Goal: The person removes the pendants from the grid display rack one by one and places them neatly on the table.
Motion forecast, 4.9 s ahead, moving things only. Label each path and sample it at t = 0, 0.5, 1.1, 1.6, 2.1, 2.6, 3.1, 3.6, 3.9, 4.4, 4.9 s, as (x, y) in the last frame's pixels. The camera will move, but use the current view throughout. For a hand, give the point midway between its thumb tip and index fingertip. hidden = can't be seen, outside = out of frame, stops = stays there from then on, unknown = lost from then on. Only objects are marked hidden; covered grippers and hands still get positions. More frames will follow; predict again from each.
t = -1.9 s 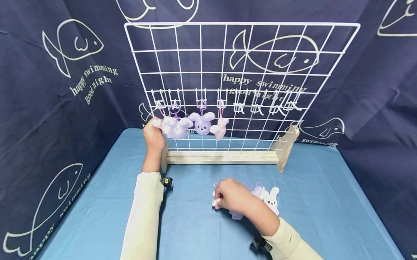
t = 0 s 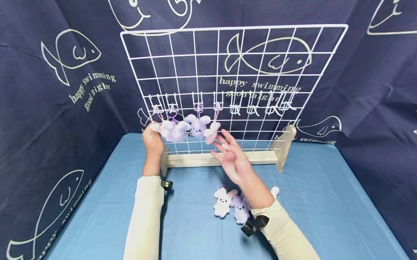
pink plush bunny pendant: (212, 133) (213, 142) (214, 145) (216, 146) (216, 149) (217, 153) (216, 154) (210, 162) (210, 165) (209, 167) (206, 178)
right hand: (226, 138) (217, 142) (220, 141) (222, 142) (222, 145) (224, 146) (221, 160) (218, 167) (217, 154) (215, 159) (211, 172)

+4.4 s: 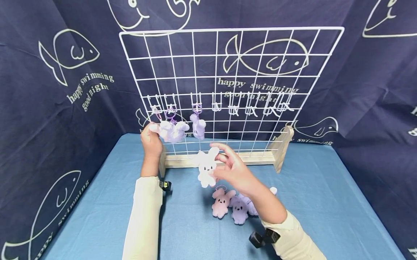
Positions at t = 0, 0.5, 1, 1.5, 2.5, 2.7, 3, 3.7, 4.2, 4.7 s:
pink plush bunny pendant: (208, 168) (204, 178) (203, 185) (205, 193) (208, 202) stops
right hand: (214, 159) (209, 172) (207, 177) (208, 186) (212, 192) (211, 185) (204, 160) (197, 148) (201, 152) (204, 157)

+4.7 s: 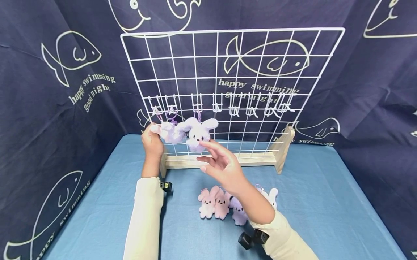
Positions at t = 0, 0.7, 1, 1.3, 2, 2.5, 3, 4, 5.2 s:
purple plush bunny pendant: (199, 135) (202, 141) (205, 151) (204, 155) (201, 161) (198, 165) (196, 174) (196, 186) (195, 200)
right hand: (204, 157) (211, 158) (210, 153) (206, 161) (204, 166) (204, 171) (201, 179) (199, 190) (195, 198)

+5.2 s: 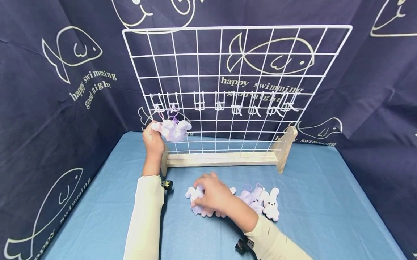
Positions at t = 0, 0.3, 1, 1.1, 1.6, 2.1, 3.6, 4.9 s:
purple plush bunny pendant: (177, 131) (177, 131) (183, 131) (182, 133) (181, 137) (182, 142) (190, 179) (184, 180)
right hand: (196, 197) (196, 187) (178, 157) (176, 156) (177, 160) (180, 162) (194, 179) (181, 181)

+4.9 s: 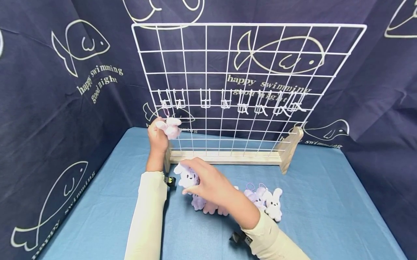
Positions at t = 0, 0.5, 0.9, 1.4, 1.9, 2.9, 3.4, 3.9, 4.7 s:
purple plush bunny pendant: (188, 177) (187, 186) (186, 194) (186, 197) (186, 197) (184, 200) stops
pink plush bunny pendant: (171, 129) (171, 129) (171, 129) (171, 129) (171, 129) (171, 129) (176, 127) (179, 127) (171, 138)
right hand: (185, 178) (187, 183) (188, 190) (187, 196) (187, 198) (182, 160) (176, 151) (178, 145) (176, 154)

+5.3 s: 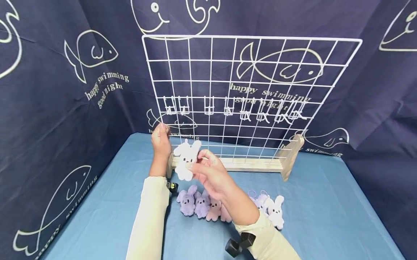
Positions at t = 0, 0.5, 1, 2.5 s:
pink plush bunny pendant: (186, 160) (186, 178) (185, 181) (173, 200)
right hand: (196, 163) (191, 171) (188, 175) (171, 195)

